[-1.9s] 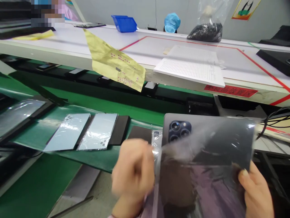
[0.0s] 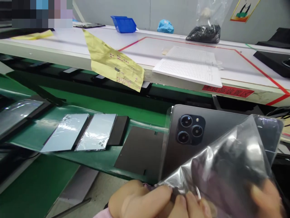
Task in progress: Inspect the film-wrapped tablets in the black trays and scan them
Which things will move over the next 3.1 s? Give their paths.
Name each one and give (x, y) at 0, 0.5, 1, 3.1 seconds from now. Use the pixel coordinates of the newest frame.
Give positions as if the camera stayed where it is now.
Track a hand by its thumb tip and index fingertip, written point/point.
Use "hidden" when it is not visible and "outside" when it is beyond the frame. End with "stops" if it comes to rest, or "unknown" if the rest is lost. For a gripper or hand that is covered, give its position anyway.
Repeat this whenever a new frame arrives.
dark gray film-wrapped tablet: hidden hidden (194, 167) (174, 205)

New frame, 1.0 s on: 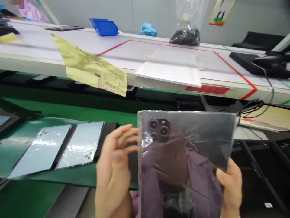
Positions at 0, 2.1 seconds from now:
dark gray film-wrapped tablet: (186, 167) (167, 209)
left hand: (120, 159)/(132, 134) (116, 183)/(110, 179)
right hand: (215, 171)/(212, 156) (226, 181)/(225, 166)

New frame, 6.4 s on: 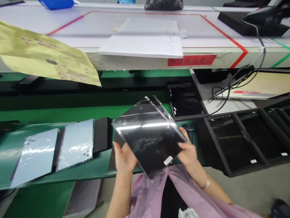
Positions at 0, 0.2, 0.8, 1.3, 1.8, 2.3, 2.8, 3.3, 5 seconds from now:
dark gray film-wrapped tablet: (150, 136) (154, 138) (130, 146) (131, 146) (128, 145) stops
dark gray film-wrapped tablet: (164, 112) (167, 127) (159, 142) (156, 143) stops
black handheld barcode scanner: (189, 131) (189, 131) (189, 131) (187, 135) (143, 174) (130, 179) (132, 178) (136, 183) (184, 140)
left hand: (120, 136)/(135, 134) (146, 140)/(143, 139) (125, 148)/(121, 145) (124, 150)/(123, 144) (124, 150)/(115, 146) (123, 150)/(115, 146) (122, 149)/(114, 145) (121, 148)/(113, 145) (120, 148)/(119, 145)
right hand: (178, 143)/(179, 129) (172, 148)/(174, 140) (178, 150)/(176, 146) (184, 137)/(188, 135) (146, 180)/(151, 175) (131, 184)/(136, 178) (130, 185)/(135, 178) (129, 186)/(134, 177) (164, 154)/(170, 146)

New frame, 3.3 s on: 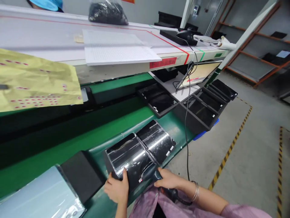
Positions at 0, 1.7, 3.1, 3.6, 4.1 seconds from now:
dark gray film-wrapped tablet: (130, 161) (131, 159) (205, 113) stops
black handheld barcode scanner: (159, 180) (174, 127) stops
left hand: (123, 169)/(109, 174) (125, 166)/(121, 165) (157, 159)/(152, 166) (156, 160)/(155, 162) (122, 167)/(107, 185)
right hand: (155, 187)/(155, 178) (168, 142)/(169, 135) (221, 113)/(221, 116) (164, 136)/(164, 136) (160, 135)/(162, 137)

